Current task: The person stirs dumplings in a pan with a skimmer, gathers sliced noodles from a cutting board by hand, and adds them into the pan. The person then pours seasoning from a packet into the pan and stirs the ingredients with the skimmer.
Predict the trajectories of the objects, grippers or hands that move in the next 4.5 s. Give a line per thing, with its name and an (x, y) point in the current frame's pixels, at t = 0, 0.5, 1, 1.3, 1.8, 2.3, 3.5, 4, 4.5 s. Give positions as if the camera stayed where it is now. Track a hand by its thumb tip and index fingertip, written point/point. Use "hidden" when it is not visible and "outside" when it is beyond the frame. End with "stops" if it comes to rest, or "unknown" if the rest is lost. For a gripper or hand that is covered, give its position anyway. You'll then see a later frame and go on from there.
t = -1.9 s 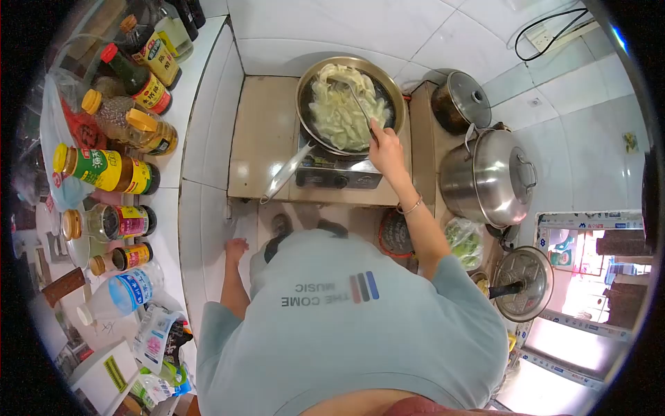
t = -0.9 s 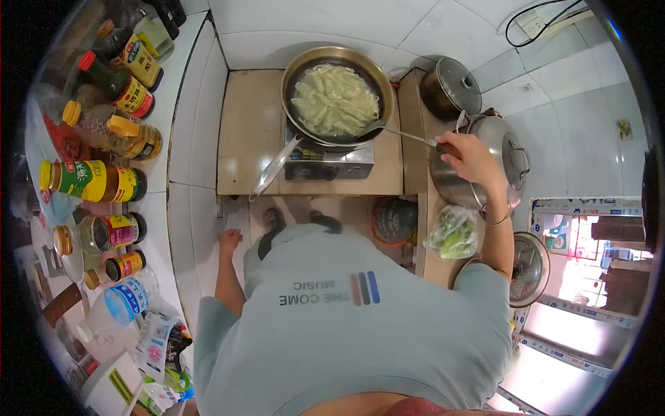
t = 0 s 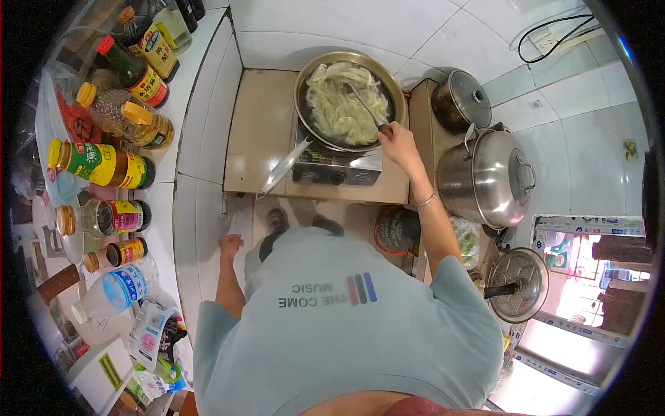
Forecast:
metal spatula with wooden handle: (365, 106) (409, 111) (398, 147) (364, 136) (359, 103) (370, 113) (394, 147) (367, 122) (377, 101)
right hand: (381, 134)/(388, 131) (445, 136)/(448, 124) (433, 170)/(435, 157) (390, 175)/(397, 166) (371, 137)/(379, 130) (391, 143)/(397, 135) (428, 174)/(429, 156) (385, 159)/(394, 150) (391, 130)/(398, 124)

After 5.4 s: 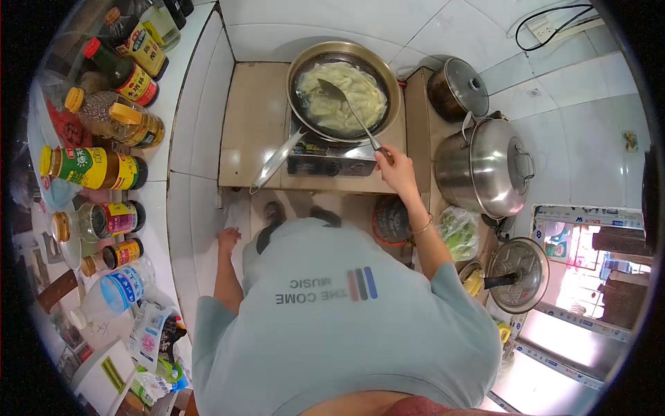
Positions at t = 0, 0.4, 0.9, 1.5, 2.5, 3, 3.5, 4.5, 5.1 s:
metal spatula with wooden handle: (356, 118) (396, 97) (404, 134) (376, 85) (372, 111) (360, 92) (399, 96) (358, 116) (354, 89)
right hand: (376, 155)/(379, 152) (413, 131)/(420, 119) (447, 155)/(446, 139) (402, 113)/(404, 99) (404, 140)/(402, 122) (379, 121)/(383, 107) (437, 123)/(437, 106) (385, 147)/(382, 128) (376, 118)/(381, 103)

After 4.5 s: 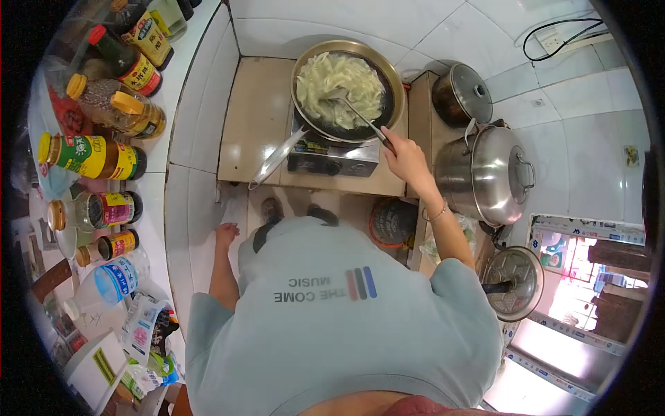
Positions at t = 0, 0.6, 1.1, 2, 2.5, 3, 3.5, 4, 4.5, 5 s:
metal spatula with wooden handle: (362, 116) (360, 89) (371, 113) (409, 138) (373, 115) (369, 93) (404, 135) (373, 123) (364, 94) (404, 94)
right hand: (387, 149)/(385, 130) (380, 119)/(385, 105) (400, 141)/(401, 123) (450, 166)/(451, 151) (393, 153)/(400, 139) (384, 122)/(390, 111) (447, 160)/(447, 145) (393, 158)/(401, 151) (377, 123)/(383, 112) (411, 123)/(412, 120)

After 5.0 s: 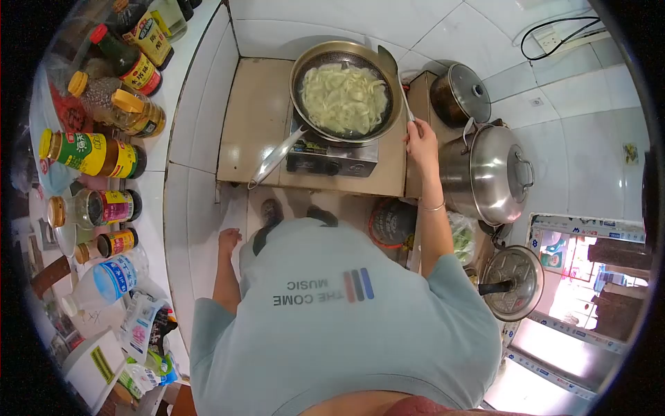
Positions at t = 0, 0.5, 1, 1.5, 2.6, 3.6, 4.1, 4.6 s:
metal spatula with wooden handle: (402, 94) (388, 125) (378, 117) (364, 123) (380, 129) (400, 138) (373, 136) (356, 100)
right hand: (409, 122)/(411, 120) (407, 146)/(397, 151) (406, 151)/(392, 152) (386, 160)/(380, 169) (394, 147)/(388, 153) (448, 166)/(447, 151) (398, 170)/(400, 150) (375, 134)/(378, 118)

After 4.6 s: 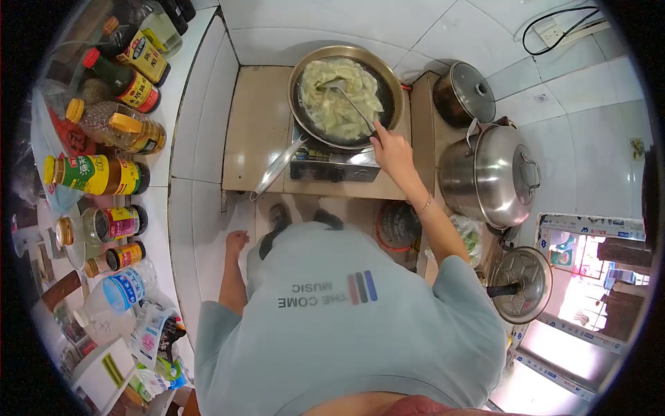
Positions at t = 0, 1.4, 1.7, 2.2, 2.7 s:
metal spatula with wooden handle: (354, 107) (424, 147) (404, 159) (366, 149) (366, 165)
left hand: (245, 231)/(247, 234) (263, 256)/(264, 256) (250, 248)/(253, 250) stops
right hand: (374, 141)/(377, 125) (460, 159)/(461, 145) (437, 173)/(438, 164) (371, 188)/(376, 175) (363, 192)/(372, 180)

